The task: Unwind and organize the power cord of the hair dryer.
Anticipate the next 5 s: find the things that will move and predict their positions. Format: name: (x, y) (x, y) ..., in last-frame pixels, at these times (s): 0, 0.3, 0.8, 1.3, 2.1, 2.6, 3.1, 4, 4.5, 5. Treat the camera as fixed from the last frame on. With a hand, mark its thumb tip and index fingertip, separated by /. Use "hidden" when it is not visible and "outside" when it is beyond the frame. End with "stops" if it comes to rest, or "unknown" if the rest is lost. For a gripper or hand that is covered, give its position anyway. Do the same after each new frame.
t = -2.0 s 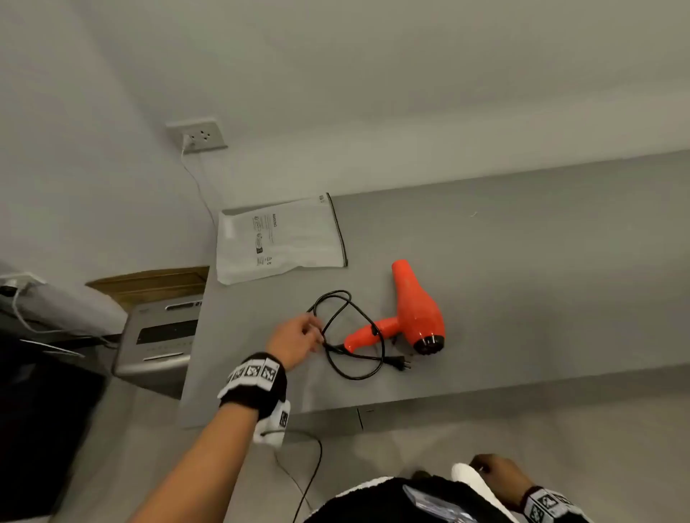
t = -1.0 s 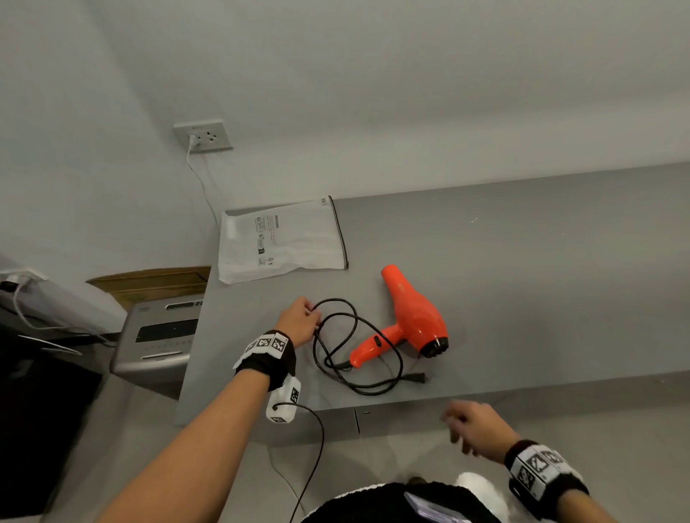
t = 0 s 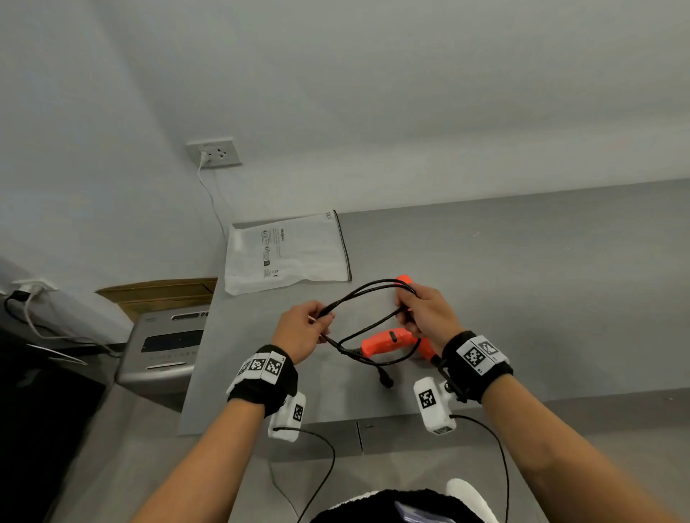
orange hair dryer with black cord: (408, 338) (406, 332) (419, 309) (408, 333) (414, 336) (420, 326) (416, 331) (417, 327) (424, 316) (403, 315)
left hand: (332, 316)/(333, 318) (317, 311)/(326, 313) (295, 280)/(308, 282) (297, 281)/(303, 283) (354, 290)/(354, 289) (323, 300)/(334, 308) (313, 308)/(324, 319) (306, 289)/(320, 296) (340, 281)/(345, 266) (353, 290)/(350, 272)
right hand: (402, 291)/(399, 303) (393, 301)/(395, 316) (377, 315)/(384, 326) (384, 301)/(382, 309) (392, 302)/(383, 310) (468, 274)/(461, 283) (421, 284)/(420, 306) (421, 250)/(429, 235) (335, 307)/(319, 274) (364, 220)/(352, 225)

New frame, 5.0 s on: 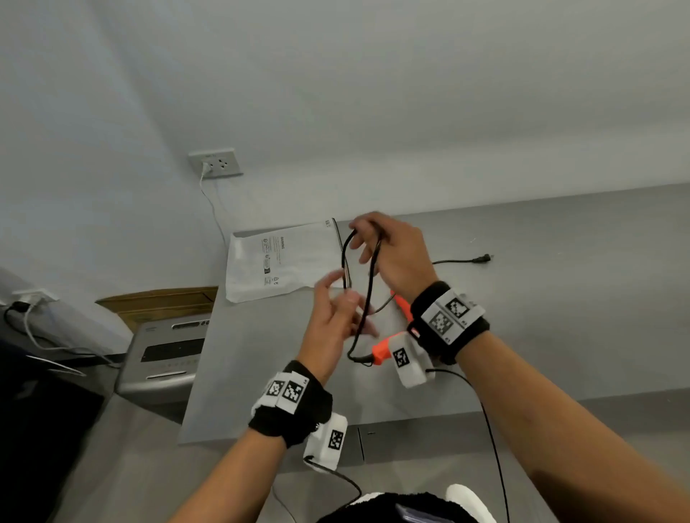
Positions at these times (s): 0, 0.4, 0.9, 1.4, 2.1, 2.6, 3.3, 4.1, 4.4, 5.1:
orange hair dryer with black cord: (403, 318) (403, 343) (364, 359) (354, 356) (347, 357) (347, 365) (352, 364) stops
left hand: (354, 294)/(351, 277) (337, 266)/(354, 284) (328, 231)/(352, 234) (346, 234)/(356, 213) (368, 259)/(360, 293) (372, 270)/(372, 295) (369, 262)/(386, 278) (372, 282)/(372, 304) (361, 264)/(368, 286) (381, 266)/(390, 286)
right hand: (363, 226)/(352, 231) (422, 180)/(416, 173) (375, 296)/(377, 311) (351, 320)/(364, 323) (382, 250)/(391, 257) (411, 233)/(413, 261) (393, 259)/(372, 238) (383, 277)/(378, 281) (380, 264)/(389, 269) (381, 282)/(381, 279)

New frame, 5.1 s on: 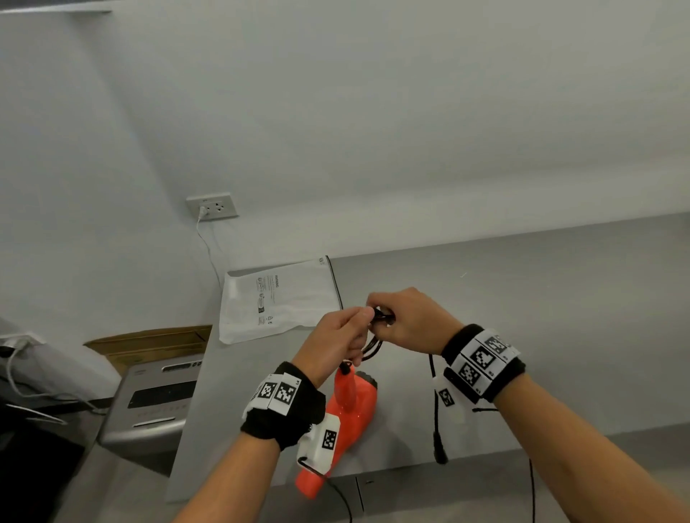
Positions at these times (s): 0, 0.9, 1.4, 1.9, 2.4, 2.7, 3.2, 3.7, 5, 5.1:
orange hair dryer with black cord: (348, 413) (347, 403) (345, 399) (350, 401) (341, 401) (343, 406) (347, 404) (351, 404) (345, 390) (345, 391)
left hand: (372, 310)/(382, 330) (338, 297)/(353, 309) (331, 294)/(347, 306) (353, 303)/(366, 320) (330, 299)/(343, 311) (345, 305)/(351, 321) (344, 299)/(353, 314) (348, 297)/(359, 313) (325, 283)/(344, 301) (333, 284)/(354, 301)
right hand: (373, 325)/(373, 322) (427, 394)/(419, 405) (404, 338)/(400, 345) (370, 320)/(367, 300) (419, 354)/(419, 368) (473, 323)/(467, 338) (374, 323)/(367, 325) (365, 332)/(370, 330) (374, 337)/(355, 343) (370, 334)/(355, 343)

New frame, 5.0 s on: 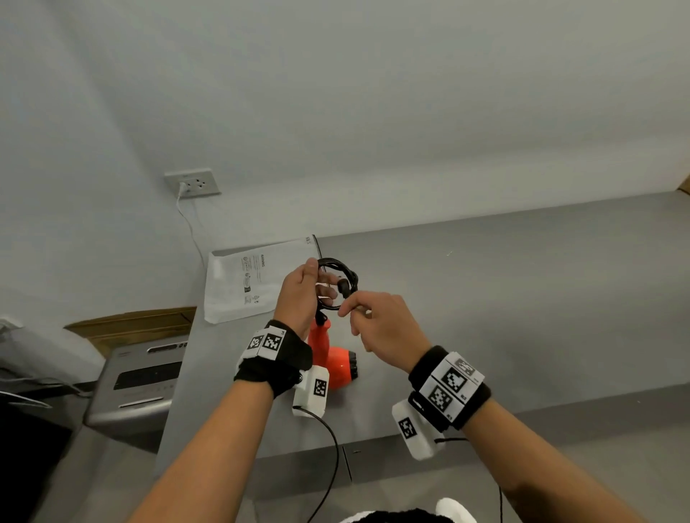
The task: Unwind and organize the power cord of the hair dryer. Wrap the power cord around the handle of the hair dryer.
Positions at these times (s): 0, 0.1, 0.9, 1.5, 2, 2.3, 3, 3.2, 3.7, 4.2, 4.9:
orange hair dryer with black cord: (331, 363) (331, 364) (327, 362) (329, 360) (335, 364) (333, 365) (341, 363) (346, 359) (352, 354) (342, 338) (348, 346)
left hand: (311, 259)/(331, 276) (319, 259)/(341, 276) (311, 279)/(319, 271) (342, 277)/(339, 276) (361, 284)/(346, 265) (362, 287)/(349, 274) (345, 263)/(352, 243) (363, 264)/(361, 251) (383, 282)/(382, 272) (364, 355)/(382, 326) (311, 302)/(313, 289)
right hand: (360, 311)/(341, 317) (357, 308)/(341, 317) (365, 276)/(363, 278) (369, 258)/(365, 260) (369, 261)/(359, 262) (364, 270)/(355, 267) (378, 278)/(372, 269) (373, 291)/(375, 251) (378, 300)/(396, 275) (431, 347)/(445, 331) (483, 464)/(487, 469)

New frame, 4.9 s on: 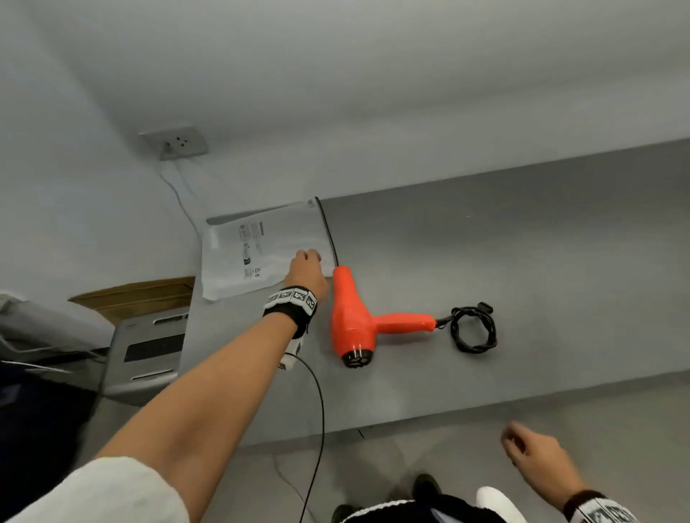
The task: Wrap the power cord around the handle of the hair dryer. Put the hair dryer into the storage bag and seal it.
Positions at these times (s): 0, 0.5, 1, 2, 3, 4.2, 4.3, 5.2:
orange hair dryer with black cord: (357, 322) (357, 322) (357, 322) (357, 322) (357, 322) (368, 318) (364, 347) (343, 267)
translucent white zip storage bag: (265, 248) (265, 248) (312, 231) (289, 316) (309, 329) (258, 301) (256, 300) (329, 253)
left hand: (316, 276)/(317, 261) (310, 273)/(318, 262) (306, 233)/(307, 229) (269, 335)/(281, 335) (318, 329)/(307, 352) (282, 292)/(279, 304) (289, 290)/(284, 301) (327, 307)/(307, 283)

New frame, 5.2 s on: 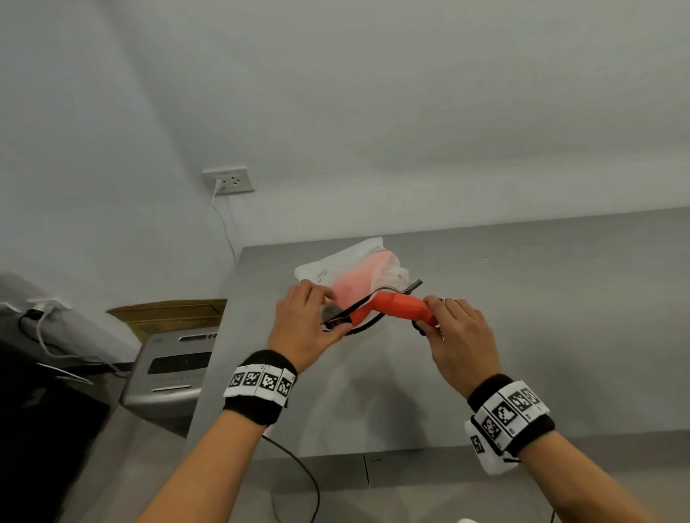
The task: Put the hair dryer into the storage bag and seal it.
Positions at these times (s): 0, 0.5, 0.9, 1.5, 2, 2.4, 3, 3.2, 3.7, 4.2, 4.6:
orange hair dryer with black cord: (365, 293) (386, 309) (399, 323) (392, 317) (386, 324) (363, 312) (371, 353) (369, 322) (380, 361) (368, 379) (367, 382)
translucent white zip storage bag: (354, 280) (382, 309) (397, 316) (398, 322) (396, 331) (374, 322) (380, 330) (367, 298) (369, 324) (367, 336) (364, 342)
left hand: (349, 327)/(334, 304) (405, 348)/(404, 349) (370, 361)/(371, 352) (380, 385)/(383, 362) (426, 383)/(409, 369) (454, 314)/(440, 298) (372, 252)/(378, 256) (333, 239)/(338, 241) (298, 260)/(305, 265) (314, 271)/(320, 272) (303, 274)/(308, 277)
right hand: (423, 323)/(430, 305) (415, 352)/(414, 345) (402, 334)/(395, 324) (422, 344)/(415, 336) (426, 361)/(420, 353) (418, 342)/(413, 333) (404, 309)/(396, 304) (413, 319)/(420, 320) (430, 267)/(430, 276) (334, 279)/(339, 267) (371, 272)/(375, 278)

